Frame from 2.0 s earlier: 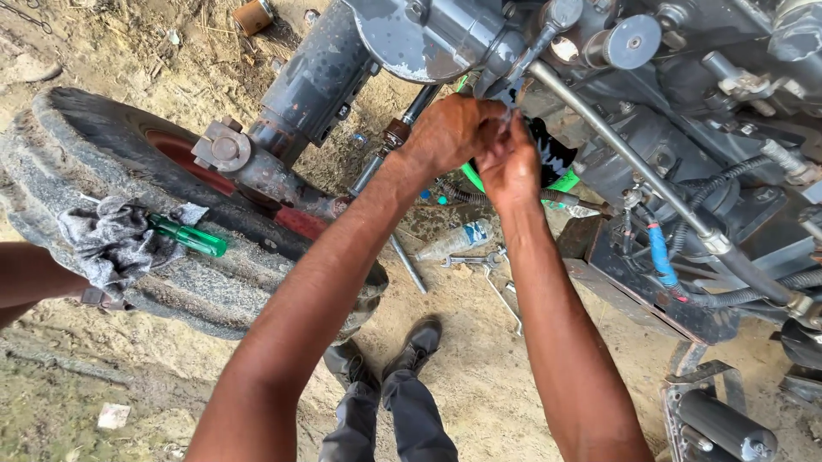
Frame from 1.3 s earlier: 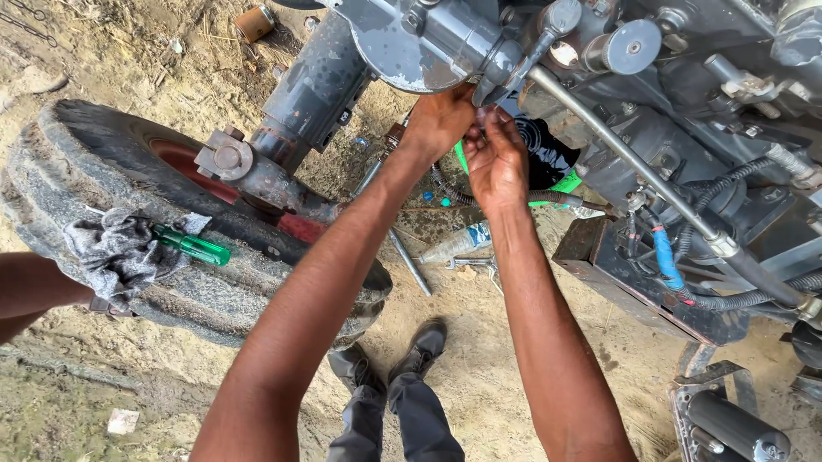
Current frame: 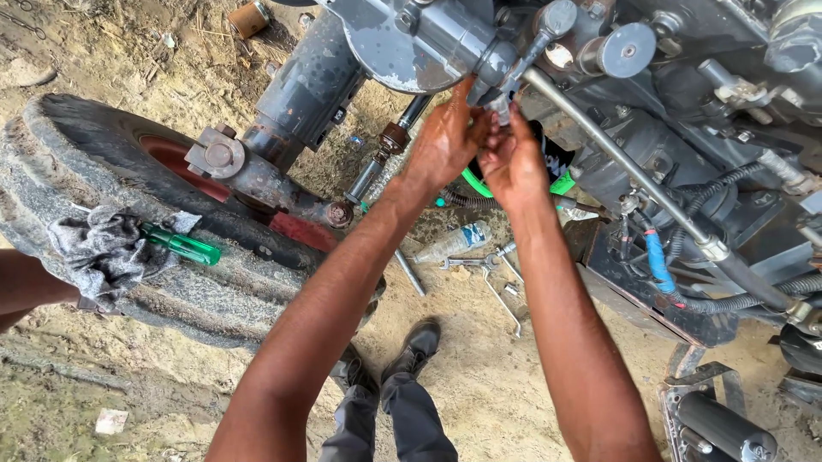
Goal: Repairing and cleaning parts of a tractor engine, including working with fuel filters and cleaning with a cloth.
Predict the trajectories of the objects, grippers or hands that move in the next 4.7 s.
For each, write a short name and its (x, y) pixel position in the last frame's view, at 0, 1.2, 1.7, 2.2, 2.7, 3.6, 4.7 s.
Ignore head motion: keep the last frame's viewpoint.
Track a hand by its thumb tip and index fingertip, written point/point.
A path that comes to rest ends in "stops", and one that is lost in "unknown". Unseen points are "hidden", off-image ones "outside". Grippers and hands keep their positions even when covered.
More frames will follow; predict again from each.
small translucent fuel strainer cup: (500, 113) hidden (490, 117) (517, 110) (487, 124) (495, 111) (528, 128)
left hand: (484, 114)/(474, 78) (488, 121)/(481, 119) (449, 95)/(463, 93) (456, 116)/(467, 117) (467, 119)/(478, 119) (478, 101)/(494, 110) (503, 96)/(521, 102)
right hand: (514, 105)/(494, 112) (498, 111)/(491, 112) (501, 114)/(487, 117) (538, 104)/(544, 108) (504, 122)/(508, 120) (509, 107)/(513, 100) (555, 127)/(548, 118)

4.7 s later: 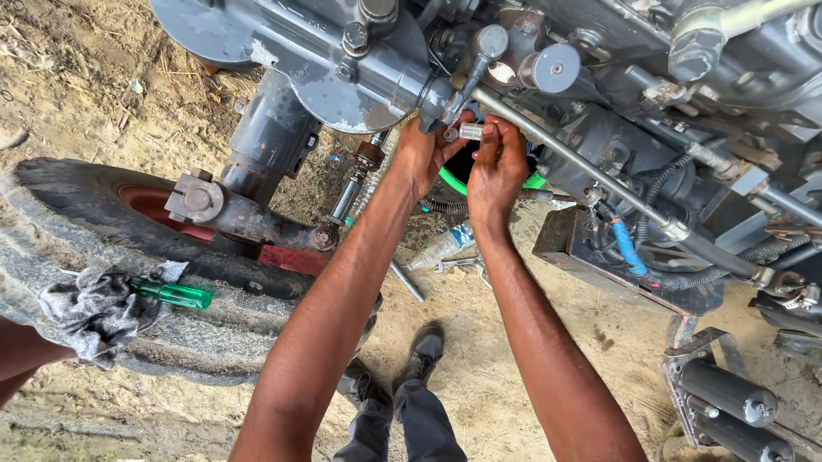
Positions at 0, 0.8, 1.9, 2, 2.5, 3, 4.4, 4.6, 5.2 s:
small translucent fuel strainer cup: (469, 131) hidden (499, 193) (499, 194) (497, 191) (506, 184) (572, 255) (634, 282) (762, 349)
left hand: (440, 104)/(459, 107) (475, 139)/(486, 135) (503, 178)/(518, 171) (503, 179)/(519, 171) (504, 175)/(519, 168) (517, 165)/(528, 164) (524, 249)/(547, 241) (598, 273)/(612, 251) (750, 335)/(758, 326)
right hand: (491, 127)/(484, 120) (559, 212)/(566, 202) (731, 242)/(726, 208) (731, 238)/(725, 206) (710, 233)/(721, 206) (704, 232)/(714, 218) (596, 273)/(596, 250) (657, 310)/(652, 282) (770, 372)/(775, 352)

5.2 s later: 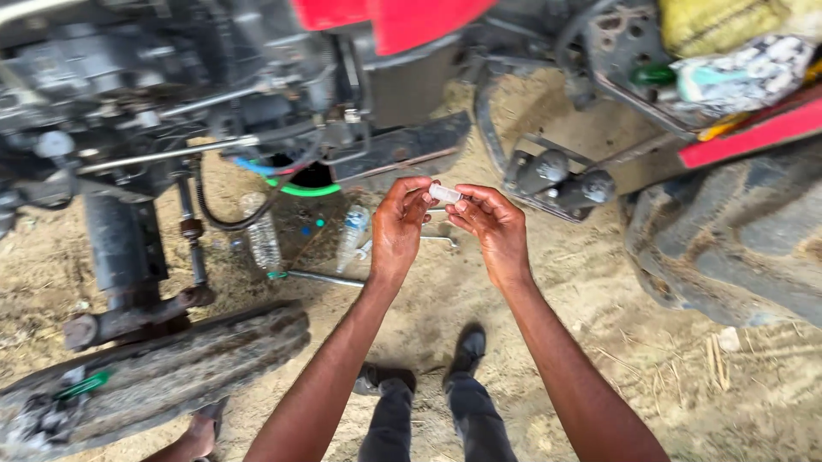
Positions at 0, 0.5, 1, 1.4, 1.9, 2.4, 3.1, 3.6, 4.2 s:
small translucent fuel strainer cup: (444, 194) (563, 218) (643, 239) (636, 252) (628, 230) hidden hidden hidden hidden
small dark metal fitting: (551, 193) (551, 193) (580, 209) (607, 223) (613, 229) hidden hidden hidden hidden
black and white patterned cloth: (760, 72) (760, 72) (760, 72) (760, 72) (760, 72) (760, 72) (760, 72) (760, 72) outside
clear plastic bag of rags: (738, 77) (738, 77) (738, 77) (738, 77) (738, 77) (738, 77) (738, 77) (738, 77) outside
left hand: (424, 194)/(429, 183) (558, 221)/(557, 208) (599, 229)/(610, 204) (617, 226)/(608, 214) (601, 232)/(602, 233) (589, 229)/(588, 231) (587, 239)/(581, 238) (590, 237)/(590, 240) (725, 175)/(712, 171)
right hand: (462, 204)/(459, 188) (577, 227)/(576, 219) (648, 253)/(651, 234) (645, 251)/(650, 241) (629, 237)/(636, 232) (610, 229)/(620, 211) (593, 247)/(618, 212) (661, 232)/(664, 221) outside

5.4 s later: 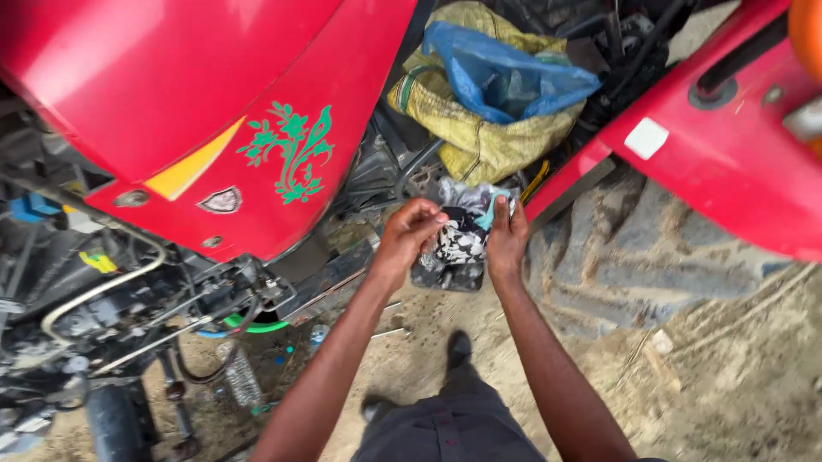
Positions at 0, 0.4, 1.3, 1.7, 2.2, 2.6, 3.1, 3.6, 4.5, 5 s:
black and white patterned cloth: (460, 236) (477, 204) (478, 184) (466, 173) (477, 167) (450, 168) (466, 131) (468, 161) (468, 200) (438, 220)
clear plastic bag of rags: (475, 216) (488, 198) (479, 218) (478, 210) (491, 217) (477, 232) (493, 219) (555, 175) (547, 184) (542, 191)
left hand: (444, 217)/(437, 219) (450, 162)/(444, 173) (467, 152)/(460, 162) (456, 134)/(456, 141) (454, 125)/(449, 123) (430, 123)/(434, 121) (446, 80)/(456, 75) (478, 113)/(475, 107) (437, 212)/(426, 202) (447, 198)/(455, 187)
right hand: (502, 196)/(495, 210) (485, 186)/(494, 169) (500, 204)/(496, 174) (491, 179)/(506, 167) (504, 177)/(493, 178) (476, 210)/(479, 181) (500, 208)/(511, 180) (571, 177)/(548, 166) (487, 174)/(487, 158) (456, 172)/(440, 178)

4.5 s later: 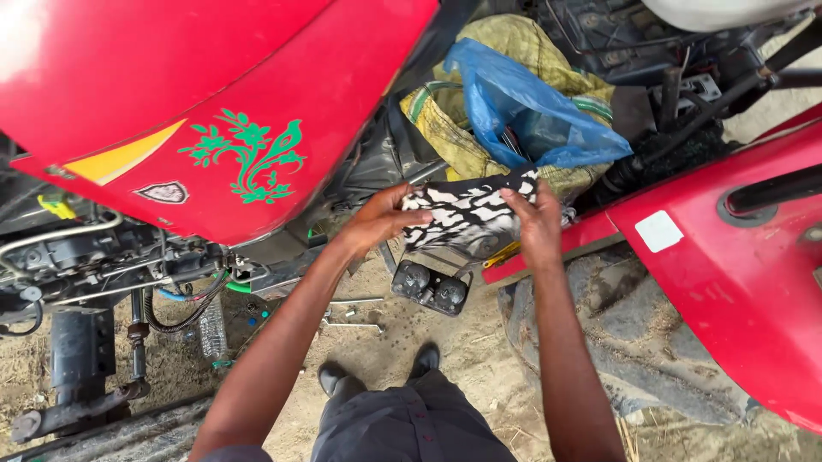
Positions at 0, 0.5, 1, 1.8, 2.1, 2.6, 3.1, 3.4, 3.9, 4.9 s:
black and white patterned cloth: (469, 212) (431, 221) (450, 231) (443, 235) (435, 249) (388, 274) (302, 388) (201, 421) outside outside
green-handled screwdriver: hidden hidden hidden outside outside outside outside outside (56, 458) (92, 448)
left hand: (431, 214)/(424, 198) (448, 202)/(460, 192) (454, 234)/(450, 214) (432, 204)/(443, 190) (410, 232)/(428, 224) (403, 249)/(389, 236) (246, 334)/(288, 346) (140, 442)/(106, 431) outside (60, 459)/(70, 458)
right hand: (498, 192)/(504, 175) (466, 178)/(448, 177) (462, 168)/(472, 148) (434, 233)/(426, 207) (451, 205)/(441, 202) (396, 249)/(384, 238) (273, 324)/(248, 343) (209, 394)/(191, 390) outside/(119, 456) (123, 446)/(132, 440)

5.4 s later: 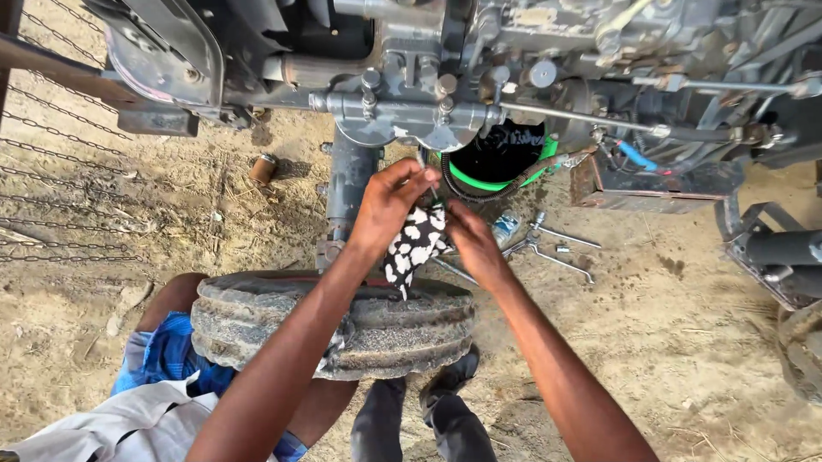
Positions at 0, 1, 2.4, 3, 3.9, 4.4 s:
black and white patterned cloth: (416, 244) (360, 201) (373, 222) (413, 217) (409, 199) (450, 215)
green-handled screwdriver: (439, 205) hidden (404, 193) (443, 183) (465, 214) (476, 229)
thin black rubber sealing ring: hidden hidden (402, 178) hidden hidden (423, 148)
left hand: (432, 178)/(436, 178) (365, 137)/(375, 135) (388, 165)/(387, 170) (419, 154)/(430, 146) (414, 134)/(412, 151) (459, 154)/(453, 159)
right hand: (442, 215)/(434, 216) (392, 172)/(380, 159) (417, 201)/(408, 207) (447, 163)/(438, 154) (430, 148)/(418, 151) (472, 194)/(461, 182)

